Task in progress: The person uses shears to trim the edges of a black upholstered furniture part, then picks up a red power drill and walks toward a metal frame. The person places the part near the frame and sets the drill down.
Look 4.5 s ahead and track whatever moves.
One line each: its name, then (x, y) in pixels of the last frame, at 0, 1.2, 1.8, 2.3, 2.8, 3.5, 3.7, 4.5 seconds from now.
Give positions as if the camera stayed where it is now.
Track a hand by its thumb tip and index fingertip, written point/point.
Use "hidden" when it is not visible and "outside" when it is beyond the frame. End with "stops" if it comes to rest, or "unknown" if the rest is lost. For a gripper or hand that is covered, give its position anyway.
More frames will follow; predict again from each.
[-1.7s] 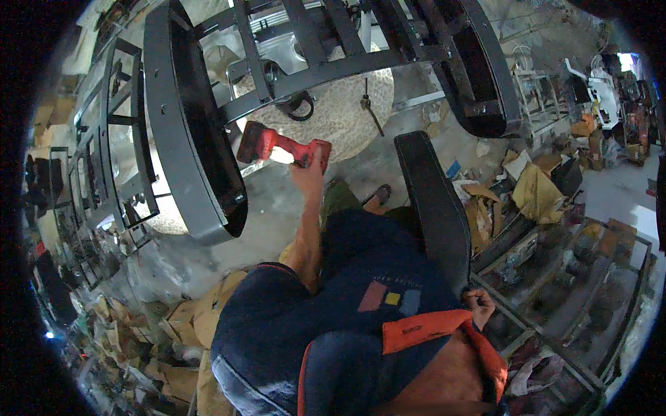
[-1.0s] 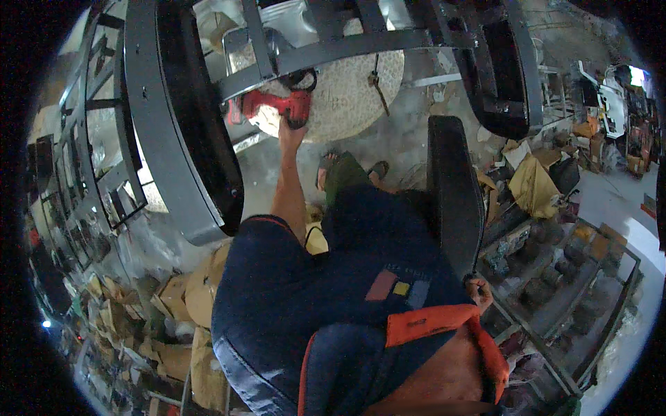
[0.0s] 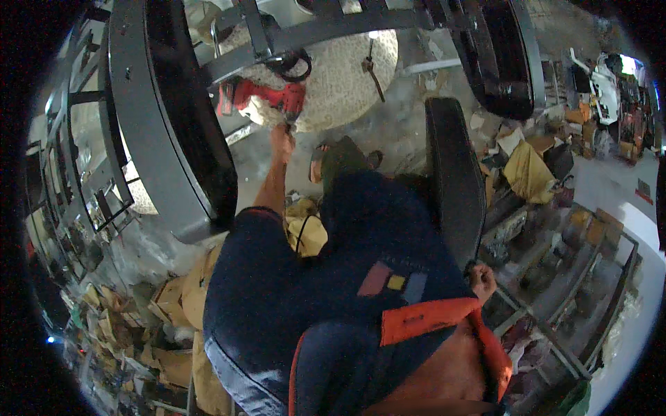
black upholstered cushion with white patch: (456, 181) (457, 184) (470, 190) (471, 188) (474, 196) (505, 214) (493, 197) (569, 166)
left hand: (282, 124)/(289, 125) outside outside outside (469, 156)/(469, 150) (438, 132)/(427, 114) (389, 106)/(391, 114) (485, 155)/(478, 165)
right hand: (474, 269)/(476, 271) (462, 267)/(463, 267) (461, 265)/(462, 267) (459, 264)/(461, 268) (456, 262)/(459, 265) (452, 271)/(455, 270) (460, 261)/(462, 259) (539, 201)/(542, 200)

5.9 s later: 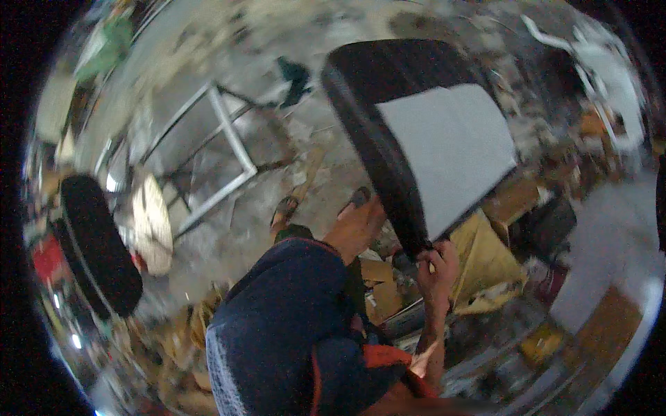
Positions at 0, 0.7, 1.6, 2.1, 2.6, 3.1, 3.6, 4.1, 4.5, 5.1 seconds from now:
red cordless power drill: (127, 265) (127, 265) (127, 265) (127, 265) (127, 265) (128, 267) (123, 314) (119, 325) (113, 316) (105, 317)
black upholstered cushion with white patch: (421, 140) (391, 133) (301, 199) stops
left hand: (357, 201)/(368, 205) (374, 192)/(381, 198) (205, 292)/(206, 285) (159, 268)/(152, 269) (154, 256)/(149, 257) (141, 266)/(138, 265) (124, 324)/(123, 314) (113, 322)/(115, 318) (102, 322)/(104, 319) (93, 325)/(89, 318)
right hand: (424, 257)/(424, 254) (396, 231)/(398, 225) (224, 269)/(211, 256) (243, 257)/(243, 241) (248, 292)/(250, 278) (181, 294)/(176, 281) (145, 310)/(133, 299) (132, 319)/(130, 312) (121, 316)/(116, 306) (113, 314)/(108, 307)

